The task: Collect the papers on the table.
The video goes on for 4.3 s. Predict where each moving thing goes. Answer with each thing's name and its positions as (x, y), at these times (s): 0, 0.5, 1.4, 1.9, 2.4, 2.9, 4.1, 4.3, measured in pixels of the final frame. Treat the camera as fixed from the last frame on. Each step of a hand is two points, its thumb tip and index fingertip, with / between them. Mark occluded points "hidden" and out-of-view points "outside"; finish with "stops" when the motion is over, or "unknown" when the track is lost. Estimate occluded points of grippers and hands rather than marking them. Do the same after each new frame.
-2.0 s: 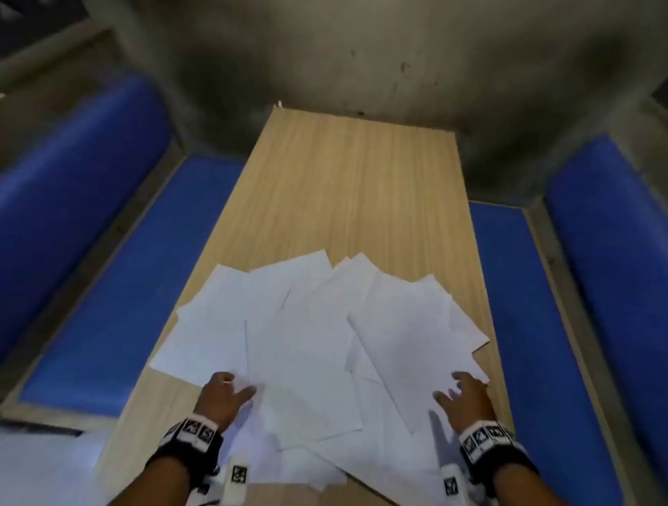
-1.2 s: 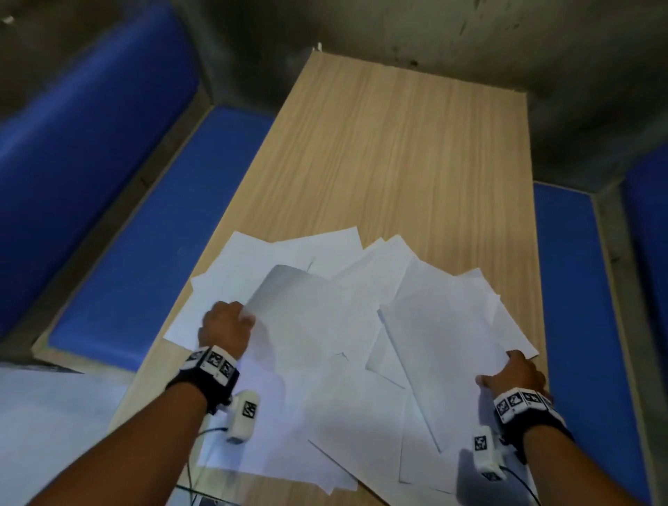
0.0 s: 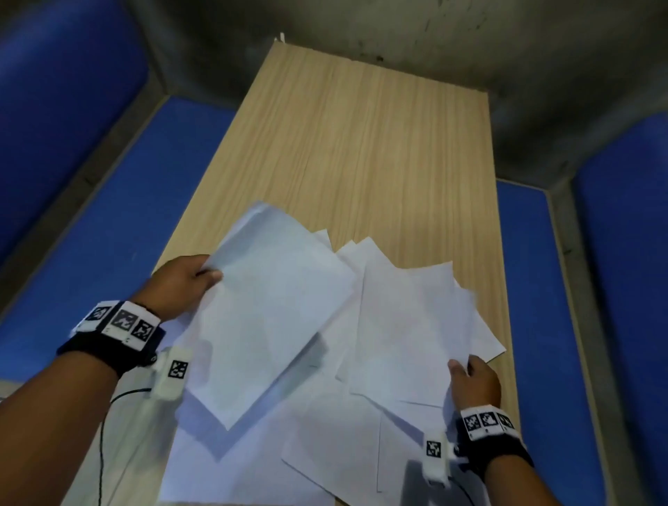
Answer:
main stack of white paper: (266, 308) (343, 331) (259, 272) (195, 309) (162, 336) (178, 323) (334, 379) (333, 385)
bunch of white paper sheets: (412, 339) (403, 432) (415, 418) (405, 411) (340, 456) (349, 503) hidden hidden
left hand: (219, 274)/(223, 279) (306, 300)/(308, 291) (209, 282)/(209, 273) (159, 332)/(161, 322) (123, 364)/(130, 361) (146, 356)/(144, 342) (297, 396)/(278, 357) (295, 398)/(284, 370)
right hand: (454, 362)/(452, 368) (461, 463)/(464, 474) (472, 409)/(481, 407) (467, 401)/(463, 402) (400, 409)/(397, 386) (404, 436)/(393, 441) (363, 400)/(400, 366) (367, 397)/(379, 380)

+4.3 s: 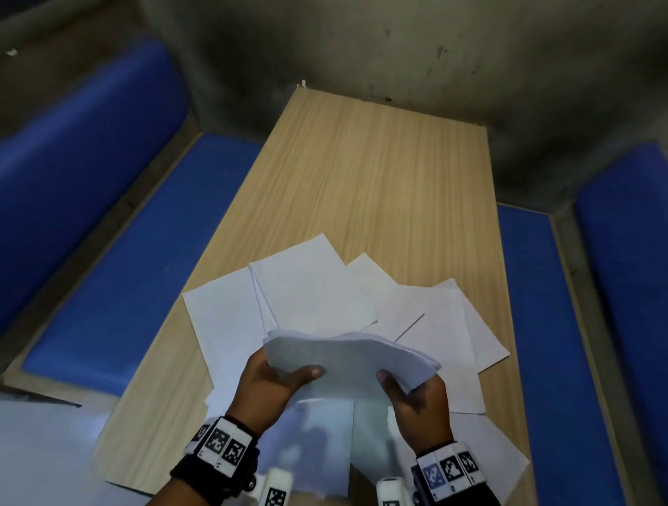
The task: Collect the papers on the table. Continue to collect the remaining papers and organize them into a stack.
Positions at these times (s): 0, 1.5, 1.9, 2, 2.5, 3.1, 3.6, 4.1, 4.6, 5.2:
main stack of white paper: (350, 363) (180, 363) (182, 349) (186, 347) (190, 353) (215, 350) (223, 352) (244, 316) (359, 378) (363, 382)
bunch of white paper sheets: (310, 287) (301, 299) (344, 306) (346, 307) (358, 309) (425, 348) (429, 351) (402, 357) hidden hidden
left hand: (317, 371)/(308, 348) (168, 386)/(156, 378) (175, 375)/(167, 372) (179, 375)/(177, 389) (186, 380)/(177, 381) (210, 373)/(201, 391) (220, 381)/(210, 372) (268, 334)/(261, 323) (305, 355)/(328, 370) (329, 397)/(320, 364)
right hand: (379, 373)/(389, 357) (337, 310)/(348, 310) (364, 316)/(378, 326) unknown

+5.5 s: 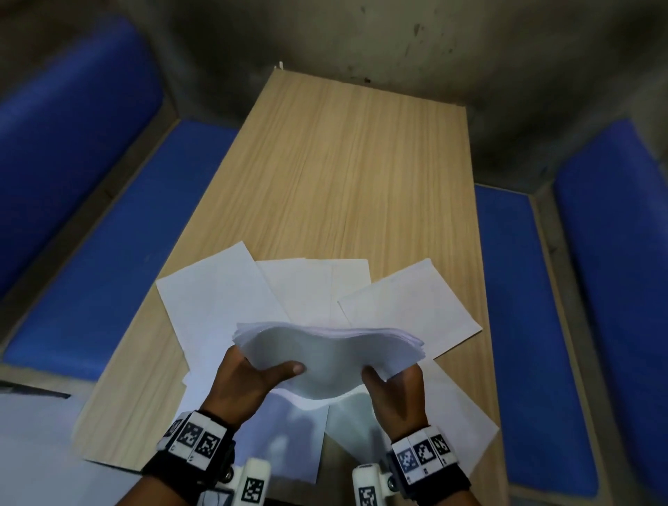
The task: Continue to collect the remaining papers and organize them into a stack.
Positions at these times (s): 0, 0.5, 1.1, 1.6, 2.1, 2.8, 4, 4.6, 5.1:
main stack of white paper: (328, 358) (308, 348) (73, 373) (91, 379) (141, 356) (184, 350) (216, 354) (194, 343) (202, 285)
bunch of white paper sheets: (219, 305) (219, 305) (219, 305) (224, 327) (265, 411) (378, 400) (423, 323) (432, 298) (372, 312)
left hand: (301, 370)/(290, 342) (279, 363)/(270, 348) (85, 403)/(66, 376) (95, 411)/(88, 394) (136, 387)/(133, 370) (187, 378)/(180, 360) (209, 383)/(195, 359) (196, 369)/(179, 356) (209, 311)/(208, 306)
right hand: (365, 369)/(373, 346) (357, 360)/(352, 340) (256, 316)/(282, 301) (286, 332)/(286, 327) (308, 373)/(305, 359) (438, 402)/(435, 403) (434, 338)/(441, 352) (442, 322)/(456, 315) (434, 350)/(422, 316)

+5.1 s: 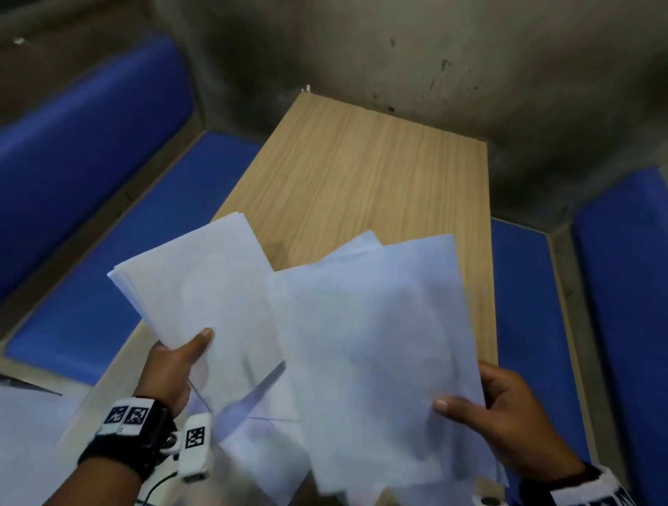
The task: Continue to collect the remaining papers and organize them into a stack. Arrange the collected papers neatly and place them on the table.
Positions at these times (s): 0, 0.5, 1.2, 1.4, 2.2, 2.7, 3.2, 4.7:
main stack of white paper: (207, 305) (305, 371) (309, 360) (308, 358) (138, 344) (113, 363) stops
bunch of white paper sheets: (306, 323) (306, 323) (306, 323) (306, 323) (306, 323) (273, 342) (323, 329) (322, 407)
left hand: (211, 333)/(211, 326) (251, 355)/(264, 371) (285, 374)/(277, 344) (278, 367)/(265, 349) (122, 369)/(107, 357) (94, 387)/(78, 384) (97, 384)/(85, 388) (101, 391)/(92, 391)
right hand: (441, 408)/(431, 369) (354, 392)/(365, 358) (331, 371)/(359, 337) (336, 362)/(346, 338) (296, 342)/(332, 340) (317, 336)/(319, 335) (350, 337)/(366, 329) (360, 398)/(358, 384)

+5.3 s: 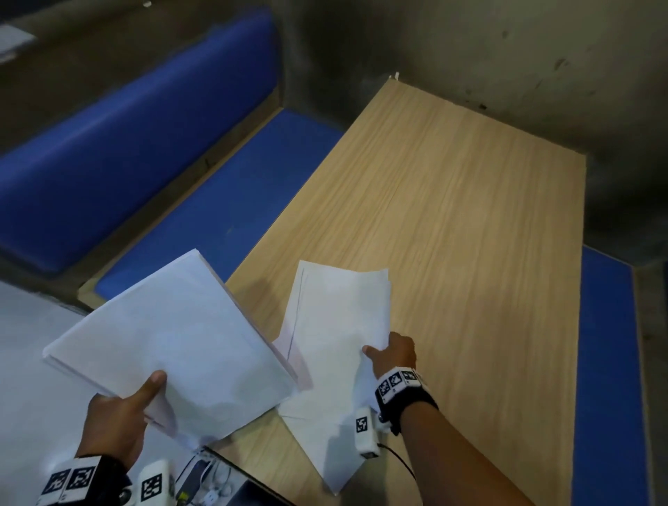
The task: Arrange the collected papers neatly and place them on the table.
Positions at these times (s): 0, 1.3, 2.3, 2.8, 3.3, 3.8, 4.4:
main stack of white paper: (175, 346) (153, 335) (386, 390) (409, 409) (457, 391) (469, 399) (446, 393)
bunch of white paper sheets: (336, 339) (321, 404) hidden hidden hidden hidden hidden
left hand: (164, 370)/(154, 378) (140, 358)/(134, 390) (317, 387)/(320, 385) (382, 413)/(368, 382) (424, 383)/(407, 350) (425, 334)/(414, 335) (416, 393)/(404, 370)
right hand: (360, 346)/(375, 352) (367, 397)/(377, 370) (439, 402)/(436, 381) (431, 438)/(464, 408) (483, 417)/(528, 392) (535, 378)/(540, 392) (474, 419)/(488, 408)

